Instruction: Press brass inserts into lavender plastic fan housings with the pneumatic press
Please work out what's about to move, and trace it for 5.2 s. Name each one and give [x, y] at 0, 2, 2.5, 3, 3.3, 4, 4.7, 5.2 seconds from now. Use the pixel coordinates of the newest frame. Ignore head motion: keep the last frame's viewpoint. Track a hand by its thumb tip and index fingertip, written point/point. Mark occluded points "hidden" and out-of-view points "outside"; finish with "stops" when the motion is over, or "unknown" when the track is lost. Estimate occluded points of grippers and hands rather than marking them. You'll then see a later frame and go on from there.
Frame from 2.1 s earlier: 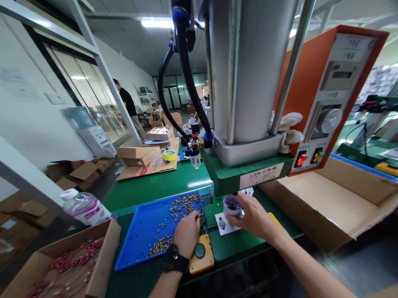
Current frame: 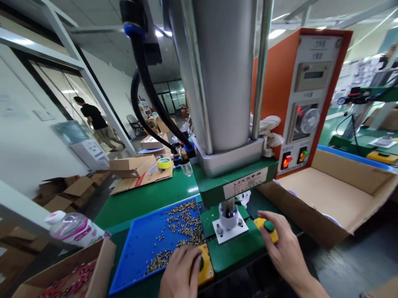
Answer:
lavender plastic fan housing: [228, 217] [230, 212] [230, 214] [229, 217] [229, 217] [229, 217] [229, 217] [234, 236]
left hand: [200, 252]/[204, 249] [225, 207]/[226, 207] [230, 209]/[228, 204] [197, 295]/[201, 271] [201, 288]/[206, 266] [191, 247]/[191, 236] [186, 241]/[187, 235] [192, 239]/[188, 238]
right hand: [260, 228]/[257, 214] [223, 223]/[224, 199] [226, 223]/[226, 197] [274, 243]/[268, 233] [272, 242]/[268, 232] [270, 241]/[268, 228] [245, 227]/[247, 204] [232, 246]/[234, 224]

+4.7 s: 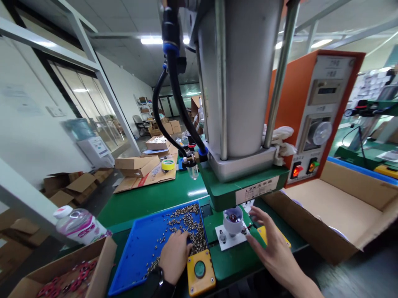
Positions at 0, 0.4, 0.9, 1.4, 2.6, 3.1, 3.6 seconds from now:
lavender plastic fan housing: [233, 221] [239, 242] [248, 276] outside [272, 247] [270, 212] [257, 209]
left hand: [188, 244]/[189, 238] [195, 243]/[190, 242] [202, 236]/[203, 238] [203, 233]/[205, 235] [201, 231]/[206, 232] [200, 231]/[204, 234] [200, 232]/[200, 235]
right hand: [250, 234]/[252, 210] [237, 252]/[239, 230] unknown

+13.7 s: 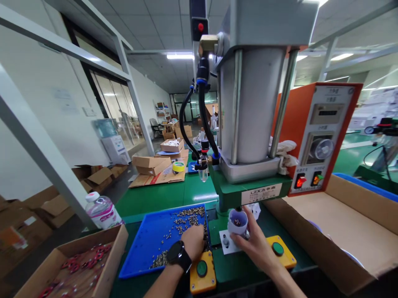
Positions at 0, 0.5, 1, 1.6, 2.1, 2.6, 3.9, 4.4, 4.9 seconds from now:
lavender plastic fan housing: [238, 223] [252, 283] outside hidden hidden hidden hidden hidden hidden
left hand: [201, 240]/[203, 236] [204, 234]/[206, 239] [203, 232]/[207, 237] [203, 232]/[207, 236] stops
right hand: [236, 230]/[242, 205] [240, 281]/[254, 252] outside [259, 268]/[255, 262] [262, 239]/[262, 227] [248, 207]/[245, 196] [268, 240]/[264, 236] [259, 196]/[256, 189] [246, 197]/[247, 193]

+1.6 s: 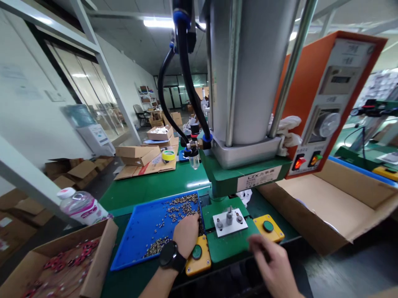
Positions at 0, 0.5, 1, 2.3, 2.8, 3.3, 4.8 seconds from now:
right hand: [250, 249]/[246, 243] [253, 221]/[253, 210] [240, 193]/[237, 183] [258, 222]/[254, 219] [251, 182]/[248, 175] [238, 184]/[238, 180] [254, 187]/[252, 187]

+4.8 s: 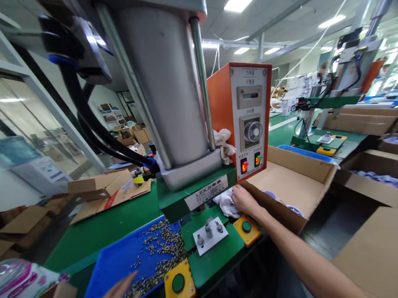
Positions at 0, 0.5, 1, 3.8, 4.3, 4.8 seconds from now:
lavender plastic fan housing: [270, 195] [270, 195] hidden [206, 223] stops
right hand: [230, 194]/[229, 194] [278, 198]/[263, 192] unknown

